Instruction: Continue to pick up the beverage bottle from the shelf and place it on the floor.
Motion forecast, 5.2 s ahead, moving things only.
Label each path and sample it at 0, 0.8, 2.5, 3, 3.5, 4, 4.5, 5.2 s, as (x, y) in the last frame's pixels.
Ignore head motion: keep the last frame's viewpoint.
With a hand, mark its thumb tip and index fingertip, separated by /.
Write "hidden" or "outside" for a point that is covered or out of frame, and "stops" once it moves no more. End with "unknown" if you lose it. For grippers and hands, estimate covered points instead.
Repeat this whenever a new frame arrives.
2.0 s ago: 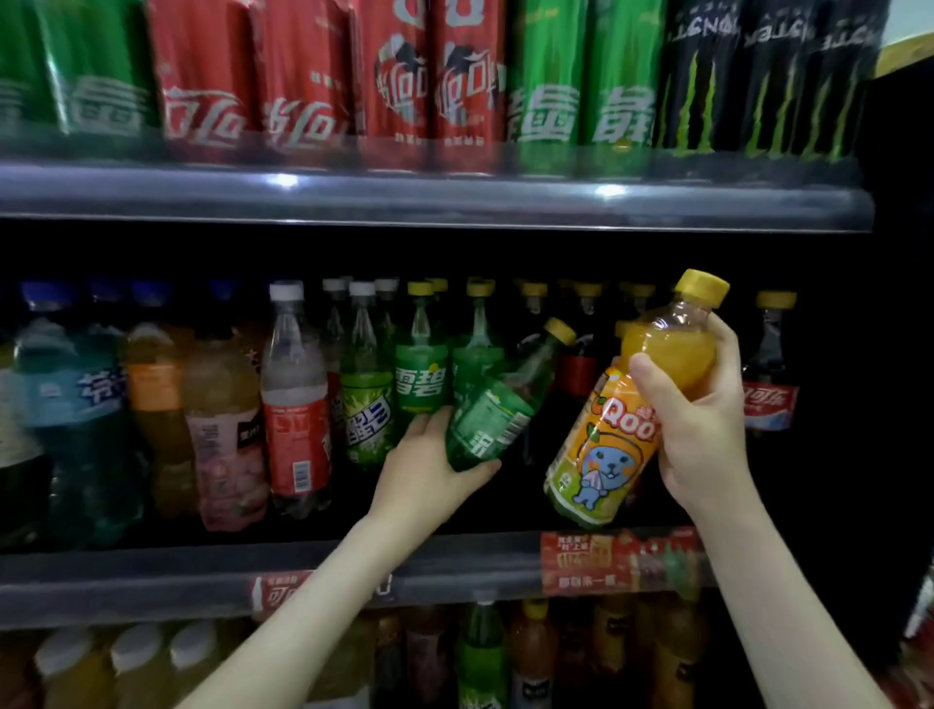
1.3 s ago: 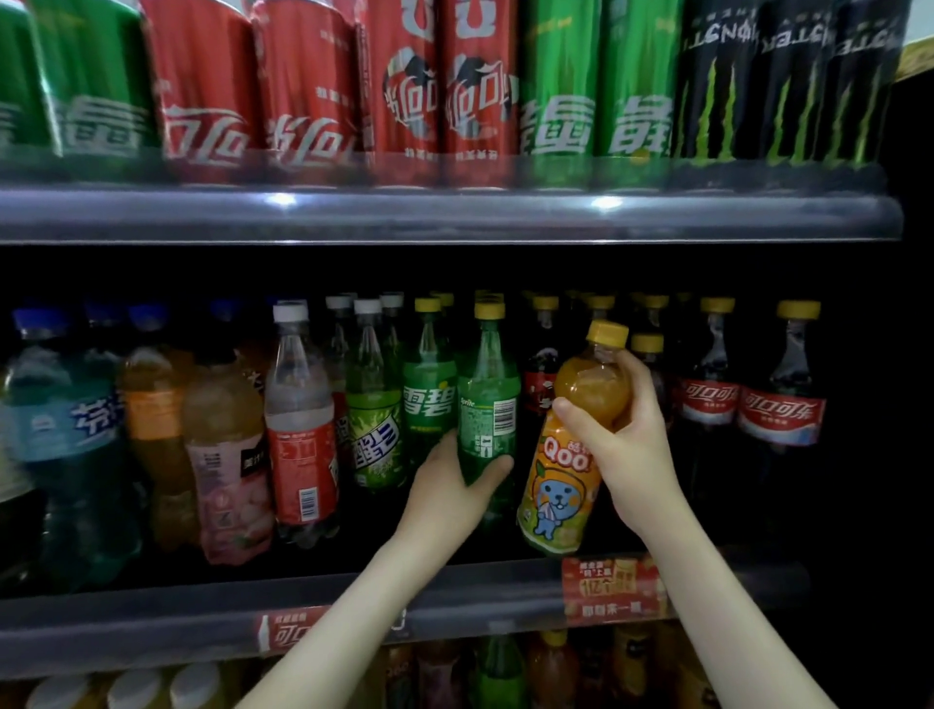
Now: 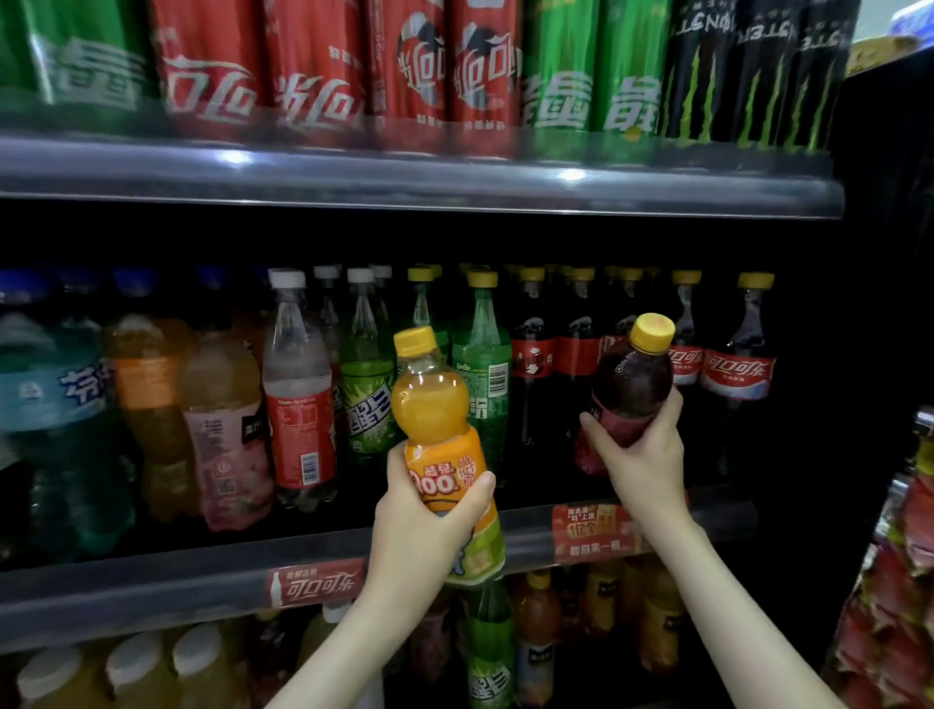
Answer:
small Qoo orange juice bottle: (447, 460) (473, 438) outside outside outside outside outside hidden
dark grape juice bottle with yellow cap: (626, 395) (646, 398) outside outside outside outside outside hidden
large yellow tea bottle with white cap and label: (336, 651) (336, 651) (336, 651) (336, 651) (336, 651) (336, 651) (336, 651) (364, 687)
left hand: (490, 473)/(443, 436) (510, 444)/(474, 422) outside outside outside outside outside (364, 649)/(339, 624)
right hand: (583, 417)/(643, 373) (589, 423)/(643, 375) outside outside outside outside outside outside/(413, 644)

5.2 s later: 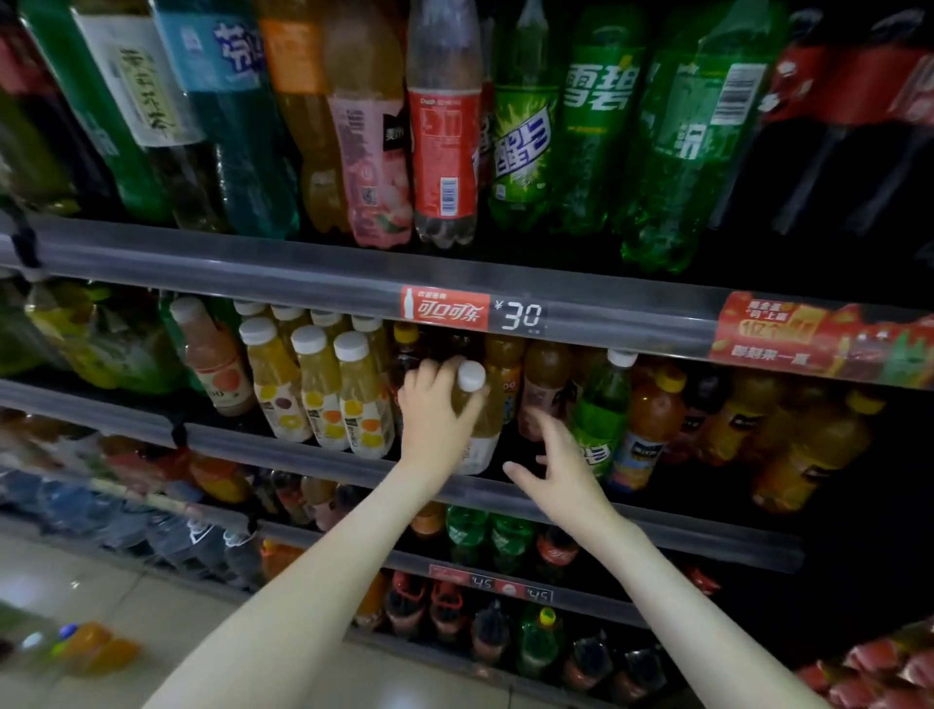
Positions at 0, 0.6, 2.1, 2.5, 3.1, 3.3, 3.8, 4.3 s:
large yellow tea bottle with white cap and label: (476, 420) (419, 438) outside outside outside outside outside outside
large orange drink bottle with white cap: hidden hidden (12, 424) (12, 424) (12, 424) (12, 424) (3, 434) outside
left hand: (480, 386)/(461, 362) (390, 418)/(378, 368) outside outside outside outside outside outside
right hand: (502, 459)/(524, 398) (377, 484)/(401, 402) outside outside outside outside outside outside

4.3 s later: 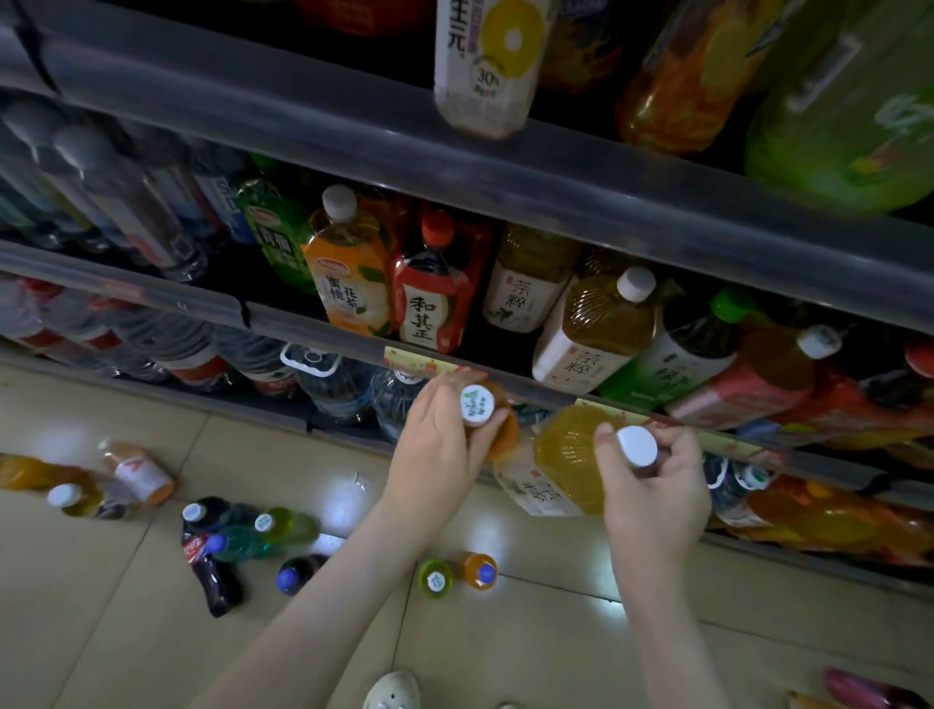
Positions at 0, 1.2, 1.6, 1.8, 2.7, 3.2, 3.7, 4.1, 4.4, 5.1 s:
large yellow tea bottle with white cap and label: (569, 460) (508, 320) (516, 319) stops
large orange drink bottle with white cap: (486, 421) (362, 402) (337, 438) (337, 498) hidden hidden outside (627, 649) (599, 627) outside
left hand: (500, 401)/(473, 378) (376, 361)/(349, 352) (360, 352)/(334, 340) (396, 331)/(359, 307) unknown
right hand: (599, 422)/(630, 442) (513, 287)/(551, 246) (320, 533)/(376, 342) (301, 606)/(381, 354) unknown

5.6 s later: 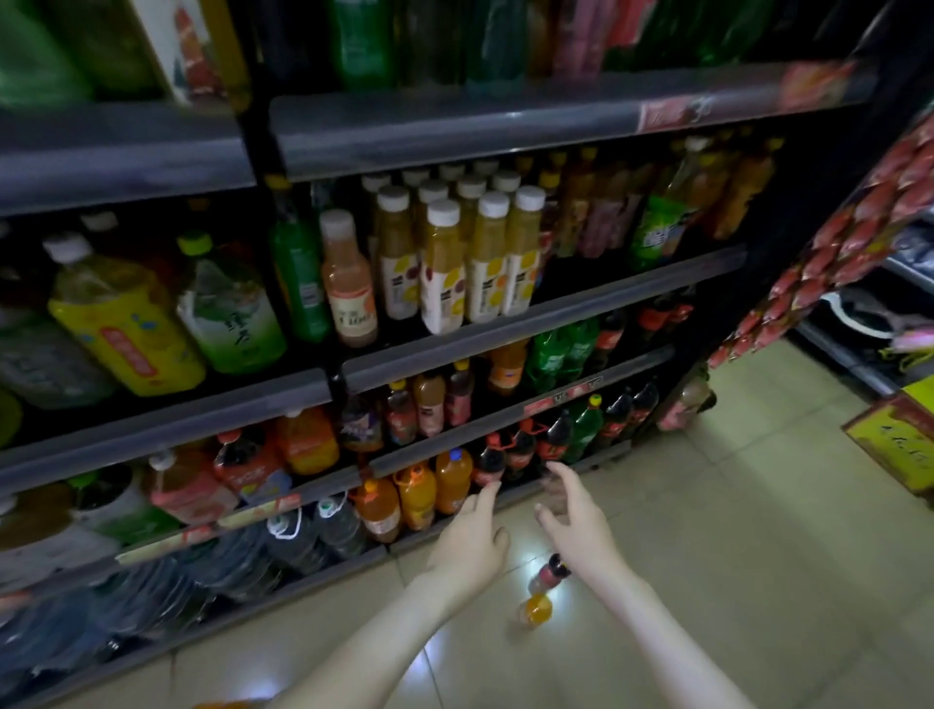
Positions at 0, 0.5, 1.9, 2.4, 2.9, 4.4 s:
green apple soda bottle with white cap: (665, 209) (665, 209) (740, 187) outside outside outside
peach juice bottle with pink label and black cap: (581, 37) (581, 37) (581, 37) (581, 37) (581, 37) outside
left hand: (502, 522)/(499, 470) (646, 292)/(647, 246) (795, 182)/(789, 127) outside (643, 23)/outside (616, 23)/outside
right hand: (538, 505)/(542, 462) (659, 293)/(671, 244) (712, 225)/(719, 193) (758, 27)/outside outside outside

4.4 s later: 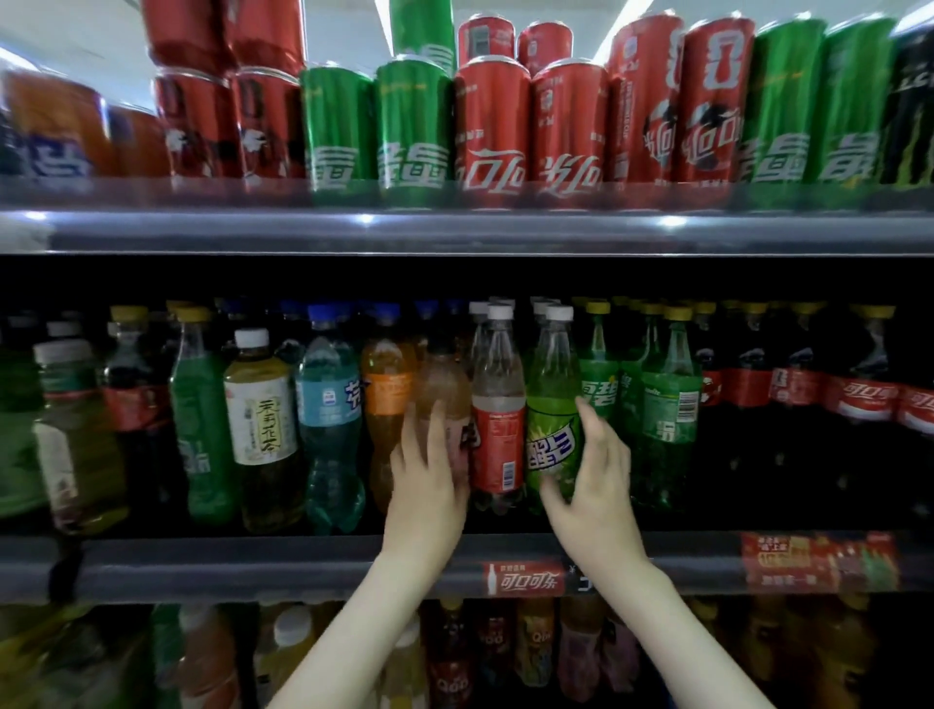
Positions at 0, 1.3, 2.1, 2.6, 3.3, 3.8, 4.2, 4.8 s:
peach juice bottle with pink label and black cap: (442, 406) (892, 621) (853, 708) (813, 699) outside (675, 692) (632, 659) (633, 660)
left hand: (463, 477)/(435, 398) (812, 658)/(786, 578) (710, 681)/(713, 614) (707, 680)/(712, 619) (706, 674)/(729, 609) outside/(607, 664) outside/(605, 657) (639, 612)/(656, 568)
right hand: (536, 470)/(572, 394) (849, 659)/(889, 596) outside/(851, 672) (789, 703)/(813, 663) outside/(811, 680) (655, 699)/(677, 668) (604, 650)/(647, 630) (660, 623)/(655, 596)

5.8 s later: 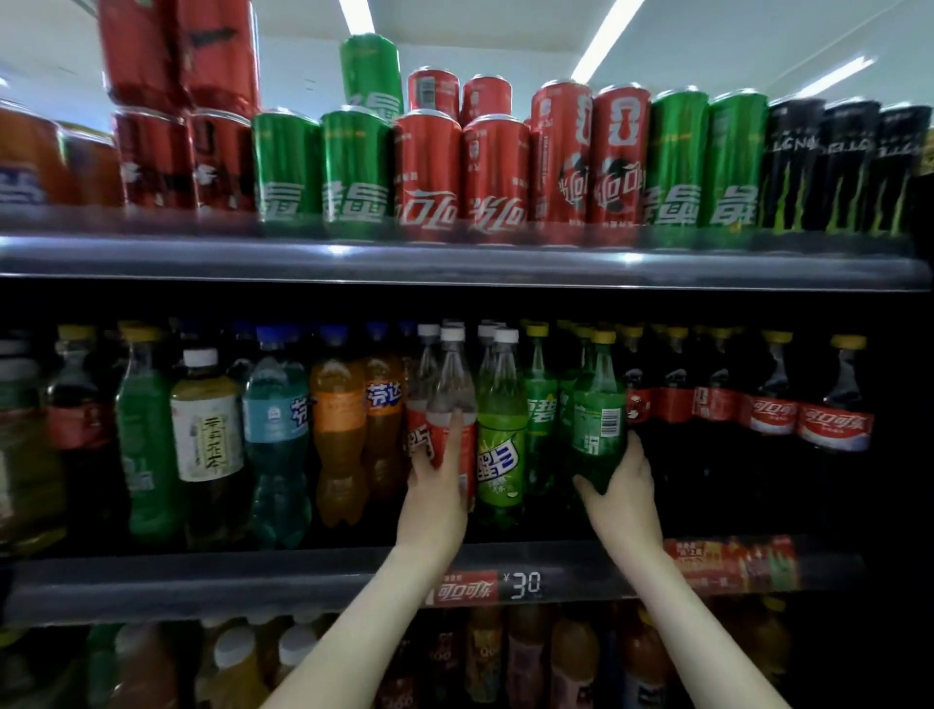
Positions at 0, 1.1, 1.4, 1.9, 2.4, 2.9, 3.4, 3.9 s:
clear soda bottle with red label: (452, 424) (408, 415) (390, 416) (359, 421) (211, 401) stops
clear soda bottle with red logo label: (422, 409) (408, 401) (413, 403) (416, 403) (395, 411) stops
jasmine tea bottle with white floral label: (209, 446) (209, 446) (209, 446) (209, 446) (209, 446) (222, 395) (139, 457) (41, 566)
left hand: (459, 481)/(451, 408) (421, 426)/(406, 392) (410, 415)/(424, 404) (458, 455)/(452, 412) (307, 442)/(293, 380) (238, 440)/(207, 360) (166, 473)/(97, 411) (12, 601)/outside
right hand: (577, 475)/(629, 428) (452, 494)/(443, 389) (444, 493)/(437, 390) (455, 480)/(423, 382) (369, 462)/(369, 376) (253, 453)/(281, 364) (234, 461)/(300, 382) (17, 636)/(37, 524)

